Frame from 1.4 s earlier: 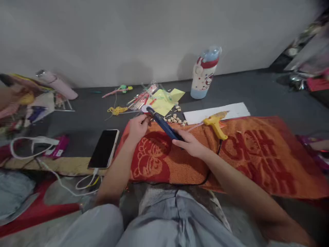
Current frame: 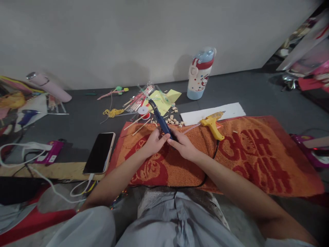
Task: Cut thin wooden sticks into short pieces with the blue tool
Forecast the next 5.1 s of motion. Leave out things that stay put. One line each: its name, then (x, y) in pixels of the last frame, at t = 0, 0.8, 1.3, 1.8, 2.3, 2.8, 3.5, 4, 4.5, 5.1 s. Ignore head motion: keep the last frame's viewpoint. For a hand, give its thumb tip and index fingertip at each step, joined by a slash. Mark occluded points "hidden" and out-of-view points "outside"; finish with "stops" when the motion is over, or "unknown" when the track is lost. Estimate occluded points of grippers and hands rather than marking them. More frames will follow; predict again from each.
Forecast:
blue cutting pliers: (161, 121) (163, 118) (177, 117) (180, 114) (182, 115) (165, 124) (159, 128) (158, 128) (158, 127) (161, 126)
thin wooden stick: (137, 121) (139, 139) (143, 136) (145, 133) (142, 127) (140, 123) (137, 124) stops
left hand: (170, 133)/(169, 129) (172, 129)/(170, 129) (153, 128)/(154, 128) (152, 129)/(151, 132) (148, 121)/(148, 121) (146, 115)/(147, 118) (148, 117)/(145, 120) (145, 122)/(143, 121) (146, 122)/(143, 122) (145, 120)/(146, 121)
right hand: (166, 140)/(163, 131) (168, 134)/(165, 130) (180, 125)/(179, 129) (184, 122)/(181, 128) (185, 122)/(182, 128) (171, 138)/(167, 129) (166, 148)/(165, 135) (167, 148)/(165, 133) (167, 146)/(165, 132) (171, 143)/(166, 130)

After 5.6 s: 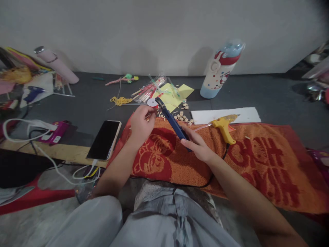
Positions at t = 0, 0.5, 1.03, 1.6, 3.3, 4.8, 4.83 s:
blue cutting pliers: (172, 121) (172, 121) (181, 118) (181, 118) (171, 123) (168, 122) (168, 122)
left hand: (153, 114)/(155, 114) (152, 114)/(154, 114) (158, 109)/(157, 112) (158, 107)/(159, 111) (156, 111)/(156, 112) stops
right hand: (180, 140)/(175, 125) (180, 140)/(175, 126) (190, 134)/(178, 132) (190, 132)/(180, 133) (179, 141)/(174, 128) stops

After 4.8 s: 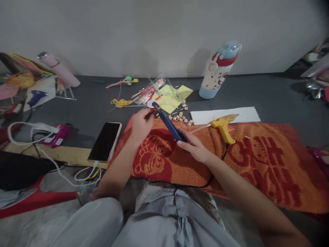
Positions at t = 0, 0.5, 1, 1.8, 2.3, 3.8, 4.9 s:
blue cutting pliers: (168, 123) (168, 123) (168, 123) (169, 121) (171, 114) (175, 115) (169, 121)
thin wooden stick: (144, 117) (145, 118) (145, 118) (145, 115) (144, 110) (148, 112) (146, 117)
left hand: (154, 114)/(157, 114) (152, 114)/(157, 112) (152, 114)/(157, 115) (154, 112)/(154, 111) (181, 131)/(179, 124) (154, 114)/(155, 110) (155, 113)/(158, 116)
right hand: (177, 142)/(173, 129) (177, 141)/(173, 129) (177, 141)/(172, 129) (177, 138)/(173, 129) (178, 136)/(173, 123) (180, 134)/(177, 122) (177, 143)/(174, 126)

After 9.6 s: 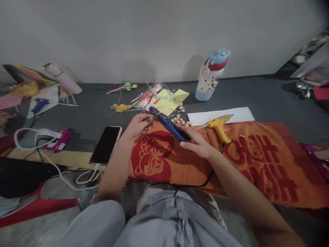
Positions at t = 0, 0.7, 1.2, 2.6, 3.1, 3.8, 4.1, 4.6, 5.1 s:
left hand: (157, 118)/(155, 123) (154, 117)/(155, 117) (152, 118)/(156, 120) (152, 118)/(154, 120) (153, 117)/(155, 121) (156, 117)/(155, 120) (158, 117)/(156, 119) (157, 121)/(156, 115) (157, 120)/(155, 119)

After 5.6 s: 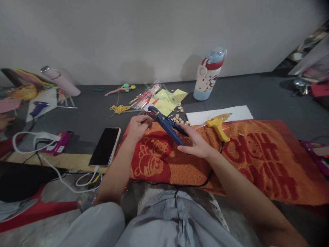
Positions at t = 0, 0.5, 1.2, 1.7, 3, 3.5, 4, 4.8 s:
left hand: (154, 118)/(154, 125) (153, 122)/(150, 128) (153, 119)/(155, 120) (152, 119)/(153, 125) (151, 117)/(153, 117) (148, 119)/(152, 119) (150, 118)/(149, 125) (152, 118)/(151, 126)
right hand: (175, 148)/(173, 125) (177, 151)/(174, 125) (175, 148)/(174, 124) (171, 152)/(170, 127) (177, 142)/(172, 127) stops

